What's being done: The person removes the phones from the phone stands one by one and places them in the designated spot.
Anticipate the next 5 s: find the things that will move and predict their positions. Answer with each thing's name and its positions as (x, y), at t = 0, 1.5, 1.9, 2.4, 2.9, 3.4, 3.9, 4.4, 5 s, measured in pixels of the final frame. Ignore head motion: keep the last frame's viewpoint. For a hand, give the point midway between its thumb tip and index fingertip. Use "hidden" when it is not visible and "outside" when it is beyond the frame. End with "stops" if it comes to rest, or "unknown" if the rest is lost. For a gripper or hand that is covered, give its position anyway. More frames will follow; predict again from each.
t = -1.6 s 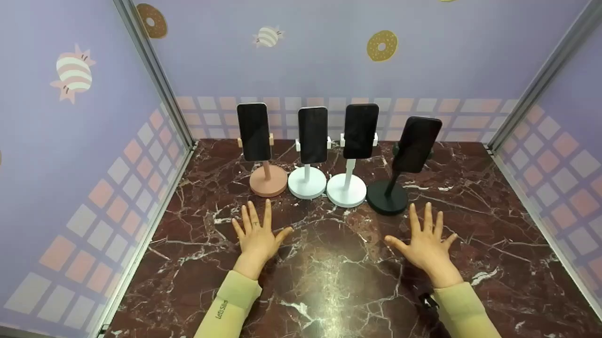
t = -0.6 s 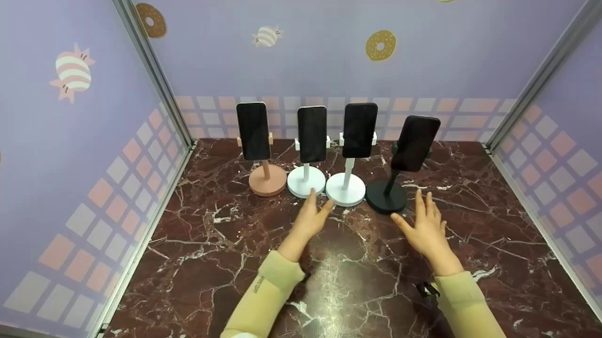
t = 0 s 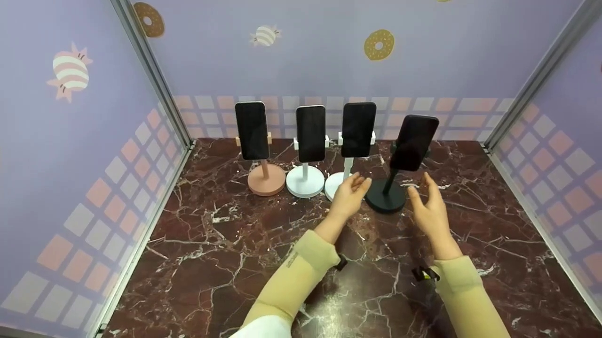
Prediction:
dark green phone stand: (389, 182) (389, 182) (390, 182) (393, 189) (390, 195) (380, 206) (361, 212) (347, 216) (346, 218)
black smartphone: (414, 143) (414, 143) (415, 144) (415, 147) (413, 152) (402, 164) (379, 173) (359, 181) (357, 184)
left hand: (359, 173) (391, 139) (392, 141) (394, 144) (391, 150) (380, 162) (357, 171) (338, 178) (335, 182)
right hand: (415, 176) (423, 145) (422, 145) (423, 147) (421, 153) (412, 166) (389, 174) (372, 181) (370, 185)

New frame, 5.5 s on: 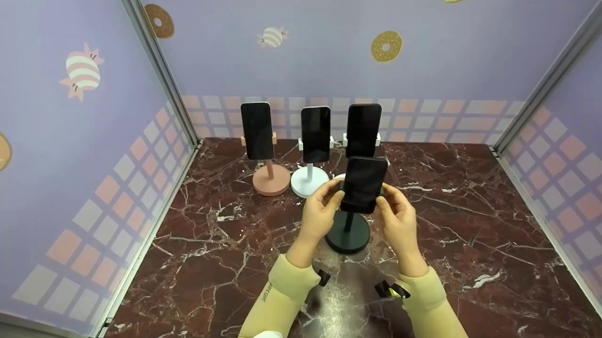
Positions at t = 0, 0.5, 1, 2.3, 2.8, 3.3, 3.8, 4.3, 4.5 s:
left hand: (341, 181) (365, 164) (398, 154) (376, 159) (374, 162) stops

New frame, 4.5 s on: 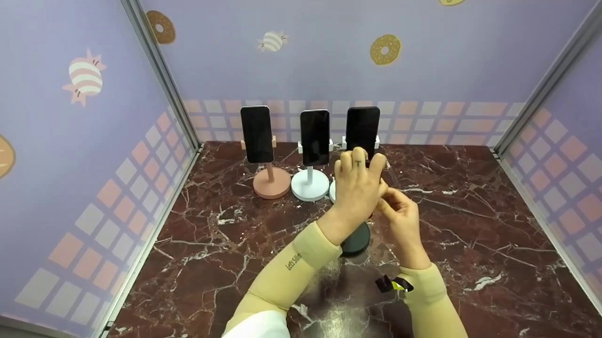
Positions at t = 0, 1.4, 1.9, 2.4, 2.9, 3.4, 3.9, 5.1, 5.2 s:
black smartphone: (362, 190) (362, 192) (362, 193) (361, 195) (361, 196) (361, 196) (361, 196) (298, 201) (294, 204)
left hand: (371, 166) (375, 170) (376, 173) (376, 174) (376, 175) (377, 173) (376, 173) (308, 177) (302, 180)

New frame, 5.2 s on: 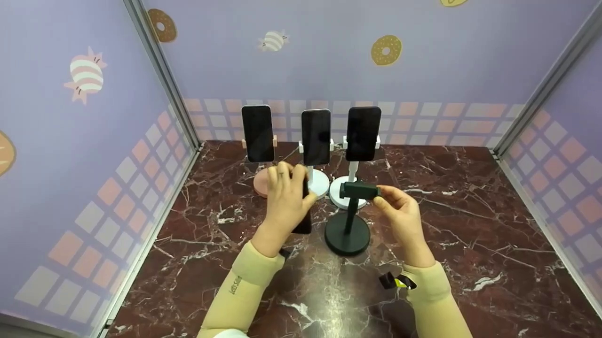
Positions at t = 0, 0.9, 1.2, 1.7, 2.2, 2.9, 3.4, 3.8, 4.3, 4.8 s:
black smartphone: (294, 203) (260, 221) (259, 225) (257, 229) (254, 236) (281, 252) (303, 257) (310, 258) stops
left hand: (303, 180) (270, 197) (268, 202) (267, 205) (265, 212) (292, 226) (314, 228) (320, 229) stops
right hand: (370, 190) (369, 189) (370, 188) (375, 185) (359, 195) (353, 196) (351, 195) stops

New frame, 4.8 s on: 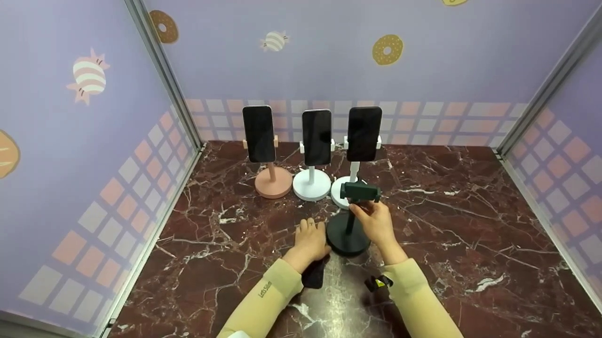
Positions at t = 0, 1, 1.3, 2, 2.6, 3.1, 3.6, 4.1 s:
dark green phone stand: (352, 218) (352, 218) (357, 218) (384, 207) (402, 190) (404, 181) stops
right hand: (348, 197) (348, 198) (354, 197) (385, 184) (403, 166) (404, 158) stops

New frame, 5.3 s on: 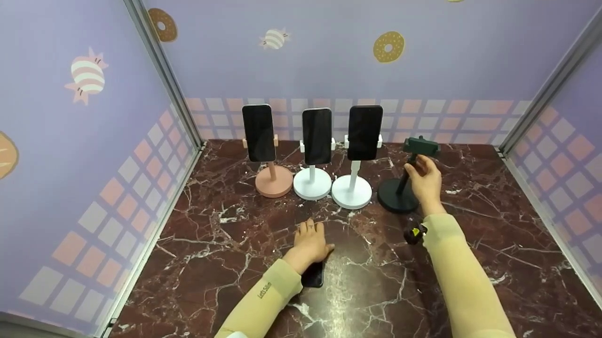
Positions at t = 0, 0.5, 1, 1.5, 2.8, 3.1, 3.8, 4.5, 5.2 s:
white phone stand: (355, 177) (355, 177) (355, 177) (355, 177) (355, 177) (356, 177) (359, 185) (359, 210) (357, 220)
black smartphone: (364, 132) (364, 132) (364, 132) (364, 132) (364, 133) (366, 133) (369, 139) (371, 164) (369, 178)
left hand: (324, 230) (326, 223) (337, 204) (346, 168) (341, 136) (343, 137) (347, 144) (347, 168) (346, 180)
right hand: (407, 156) (410, 160) (405, 166) (385, 161) (375, 135) (374, 136) (379, 142) (382, 169) (380, 180)

